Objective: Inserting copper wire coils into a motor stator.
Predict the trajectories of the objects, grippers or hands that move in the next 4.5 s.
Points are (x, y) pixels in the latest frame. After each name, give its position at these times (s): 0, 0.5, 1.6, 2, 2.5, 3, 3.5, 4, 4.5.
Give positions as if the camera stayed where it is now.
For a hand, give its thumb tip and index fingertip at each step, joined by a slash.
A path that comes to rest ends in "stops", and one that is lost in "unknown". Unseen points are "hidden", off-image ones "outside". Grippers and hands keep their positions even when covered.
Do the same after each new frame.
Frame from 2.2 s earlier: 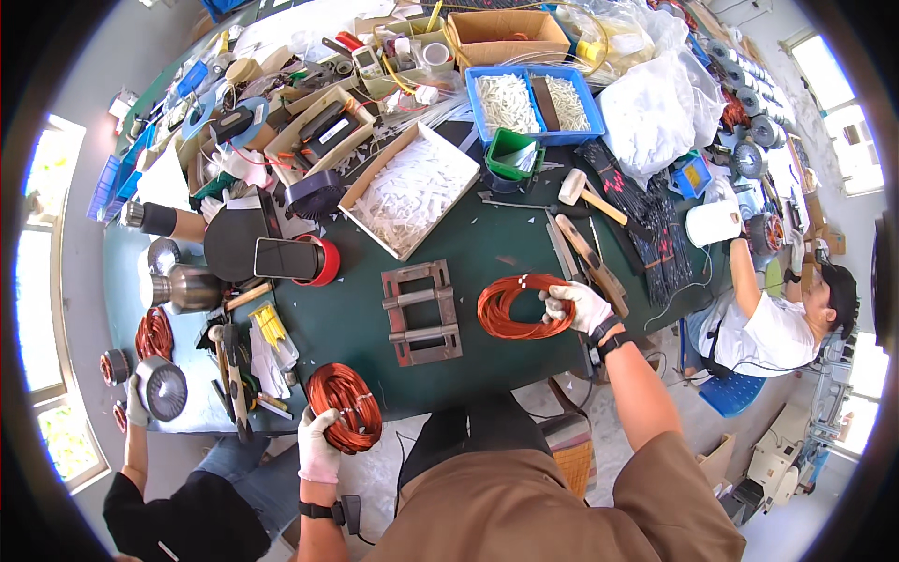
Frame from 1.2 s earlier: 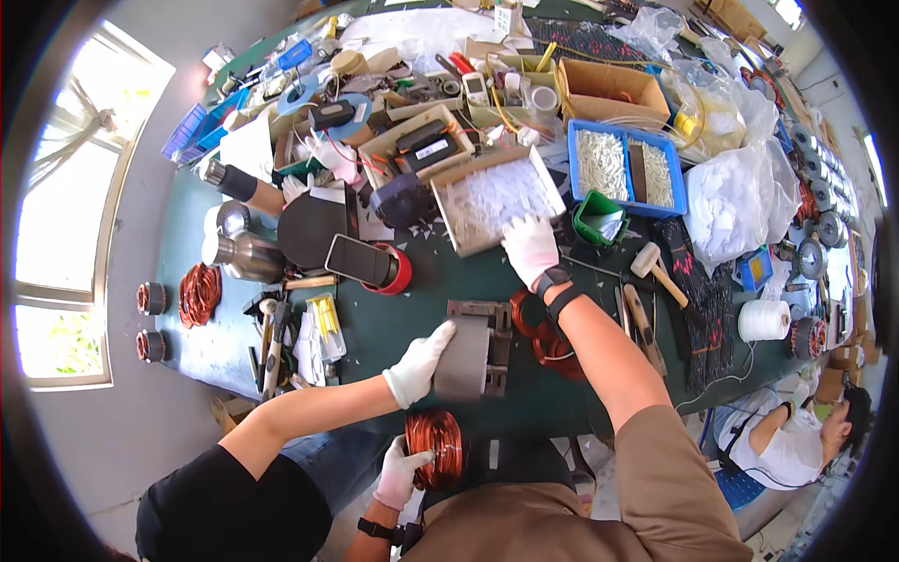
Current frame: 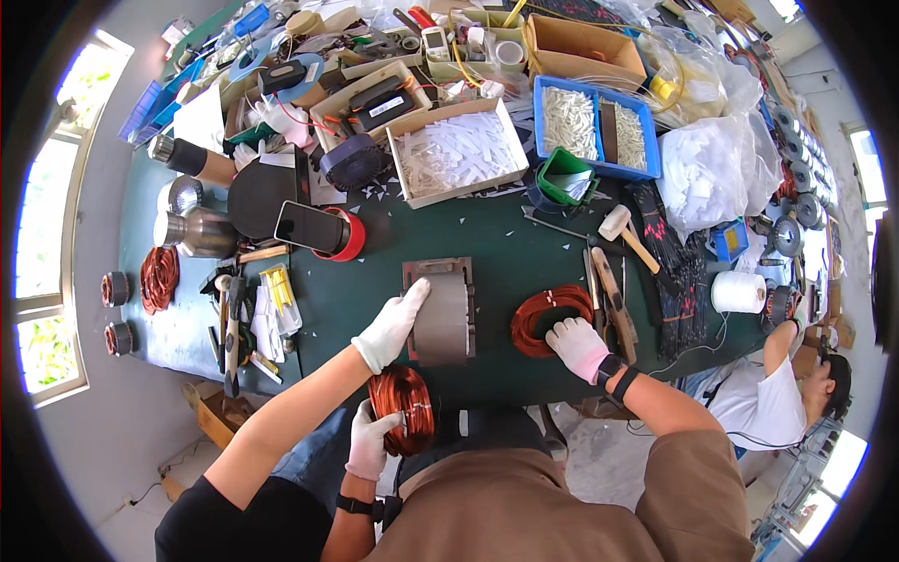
bundle of copper wire coils: (551, 320) (542, 274) (541, 303) stops
bundle of copper wire coils: (389, 409) (390, 407) (347, 382) (330, 383) (332, 384) (290, 385) (335, 348) (334, 329) (356, 319)
bundle of copper wire coils: (417, 407) (418, 407) (386, 375) (369, 379) (365, 383) (366, 392) (428, 430) (570, 394) (468, 221)
left hand: (398, 414)/(388, 396) (397, 414)/(386, 394) (366, 386)/(371, 369) (359, 383)/(349, 356) (345, 386)/(339, 362) (288, 379)/(295, 360) (347, 355)/(335, 313) (316, 330)/(311, 321) (344, 335)/(340, 337)
right hand: (559, 344)/(556, 339) (527, 337)/(535, 291) (371, 407)/(374, 389) (361, 405)/(359, 385) (361, 399)/(362, 395) (385, 415)/(381, 419) (450, 469)/(447, 467) (590, 433)/(584, 424) (487, 246)/(488, 245)

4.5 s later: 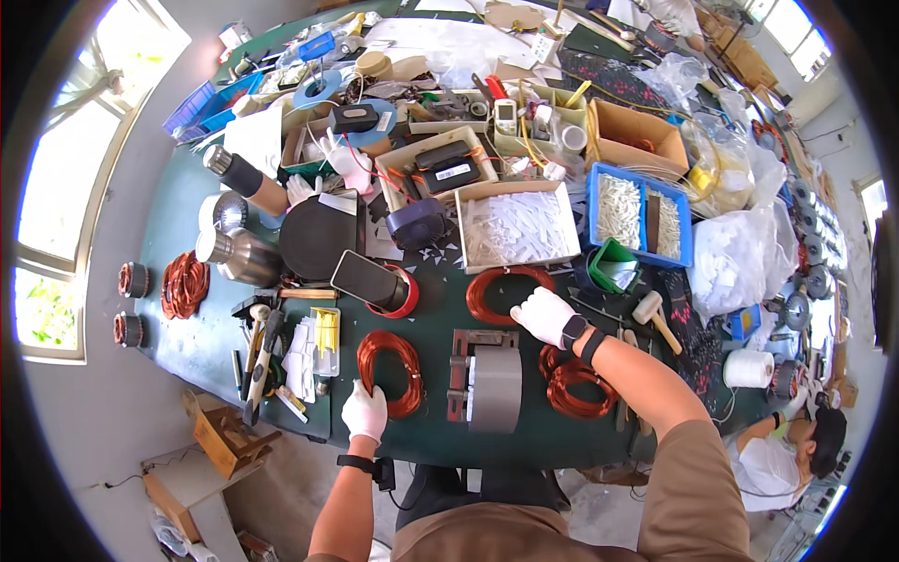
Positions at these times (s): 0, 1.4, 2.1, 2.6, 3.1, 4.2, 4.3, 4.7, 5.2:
left hand: (373, 387)/(367, 388) outside outside/(316, 551) outside (470, 496)/(474, 492) (524, 444)/(529, 440) (517, 447)/(522, 442) (502, 456)/(505, 451) (415, 451)/(419, 449)
right hand: (524, 318)/(525, 317) outside (716, 515)/(722, 512) (762, 450)/(768, 450) (726, 537)/(729, 536) (535, 420)/(543, 419) (534, 416)/(543, 417) (537, 404)/(545, 404) (550, 420)/(555, 421)

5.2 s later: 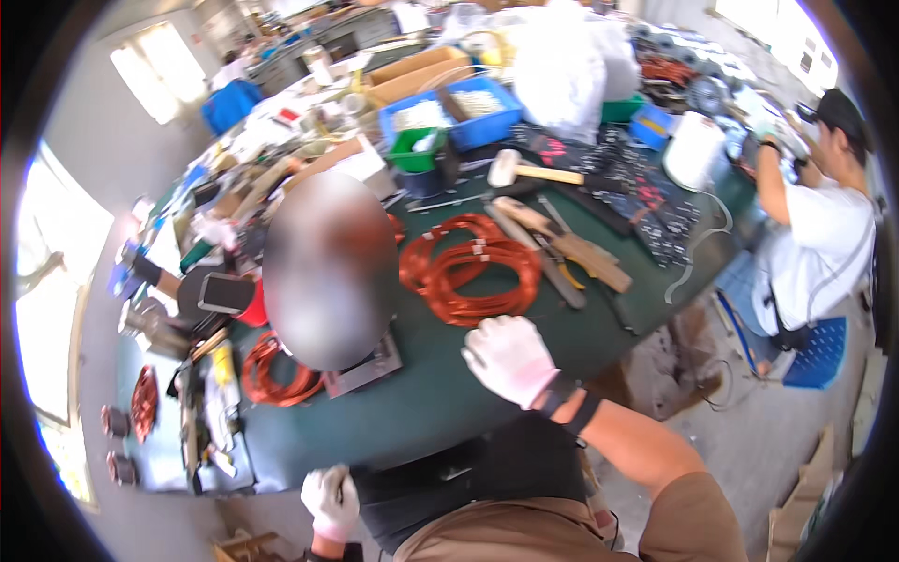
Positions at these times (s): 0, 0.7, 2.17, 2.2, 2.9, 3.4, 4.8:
bundle of copper wire coils: (471, 271) (471, 271) (467, 283) (466, 283) (446, 283) stops
single copper wire coil: hidden hidden hidden hidden (454, 343) (449, 383) (421, 450)
left hand: (343, 476)/(342, 469) (387, 383)/(363, 355) (334, 418)/(324, 408) (329, 419)/(321, 412) (466, 426)/(405, 385) (368, 410)/(393, 424) (404, 446)/(409, 432)
right hand: (469, 352)/(480, 351) (474, 325)/(473, 299) (462, 301)/(447, 290) (463, 297)/(449, 289) (482, 328)/(468, 322) (511, 381)/(517, 336) (435, 459)/(405, 439)

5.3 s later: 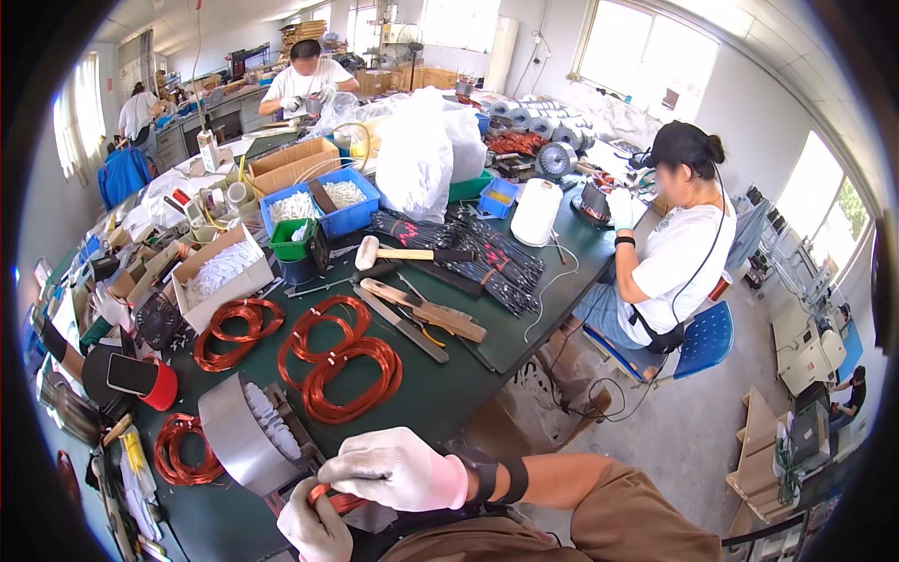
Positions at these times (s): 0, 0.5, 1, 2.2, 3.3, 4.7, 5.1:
single copper wire coil: (341, 496) (361, 478) (351, 463) (305, 364) (315, 396) (301, 424) (276, 451)
left hand: (321, 492)/(314, 478) (322, 499)/(311, 483) (332, 508)/(330, 504) (259, 519)/(242, 497) (220, 496)/(227, 488) (219, 469)/(240, 463) (256, 515)/(247, 495)
right hand: (343, 493)/(329, 482) (355, 524)/(360, 523) (367, 512)/(328, 447) (304, 400)/(298, 327) (312, 435)/(299, 370) (298, 433)/(274, 410) (300, 419)/(283, 401)

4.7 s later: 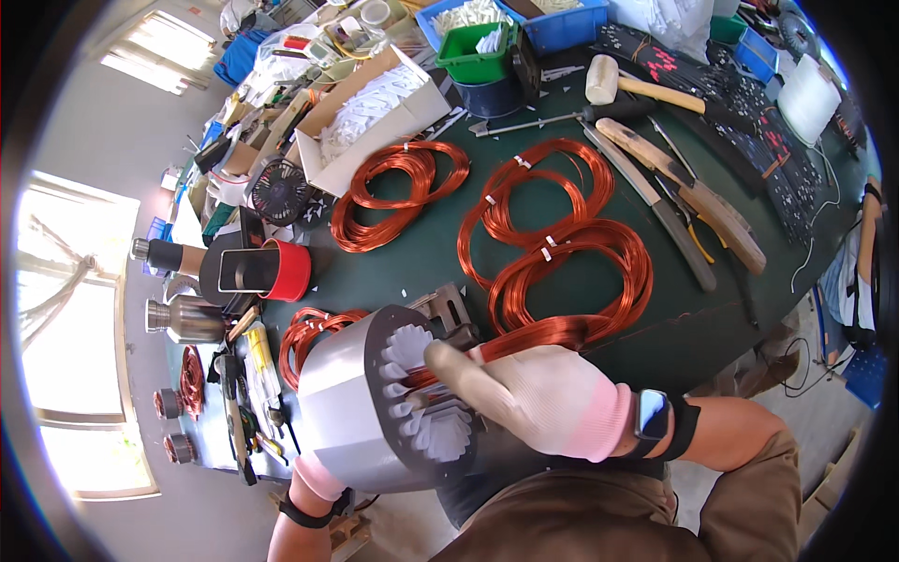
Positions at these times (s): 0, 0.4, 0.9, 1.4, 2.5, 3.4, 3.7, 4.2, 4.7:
single copper wire coil: (485, 351) (438, 382) (429, 349) (357, 380) (419, 344) (420, 347) (421, 347) (389, 370) hidden
left hand: (352, 400)/(386, 378) (394, 434)/(390, 402) (347, 404)/(341, 386) (380, 388)/(350, 354) (396, 395)/(372, 340) (395, 387)/(384, 361) (396, 390)/(391, 369) (408, 393)/(401, 363) (359, 382)/(369, 353)
right hand: (478, 400)/(442, 364) (485, 364)/(461, 336) (471, 351)/(435, 314) (501, 335)/(463, 297) (494, 341)/(485, 295) (513, 352)/(501, 309) (514, 352)/(498, 312) (520, 344)/(484, 316) (463, 336)/(438, 300)

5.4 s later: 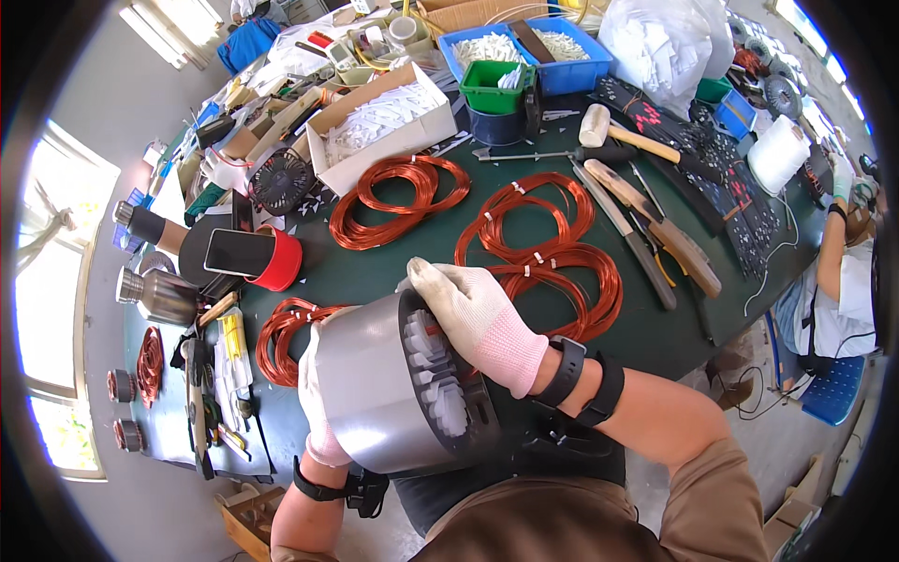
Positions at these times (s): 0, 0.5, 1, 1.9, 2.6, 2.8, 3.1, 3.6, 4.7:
single copper wire coil: hidden (424, 339) (431, 334) (442, 324) stops
white insulation paper strip: hidden hidden hidden hidden (500, 85) (518, 77) (511, 68) (459, 482) (451, 504)
left hand: (337, 342)/(369, 325) (325, 320)/(357, 305) (304, 353)/(338, 340) (379, 427)/(349, 395) (365, 432)/(339, 409) (372, 425)/(348, 403) (370, 426)/(346, 408) (415, 501)/(412, 487) (431, 515)/(413, 491)
right hand: (410, 264)/(411, 301) (390, 255)/(409, 305) (418, 298)/(420, 288) (500, 366)/(489, 316) (508, 77)/(517, 74) (524, 71)/(545, 71) (530, 51)/(544, 50) (518, 462)/(511, 453) (492, 510)/(473, 495)

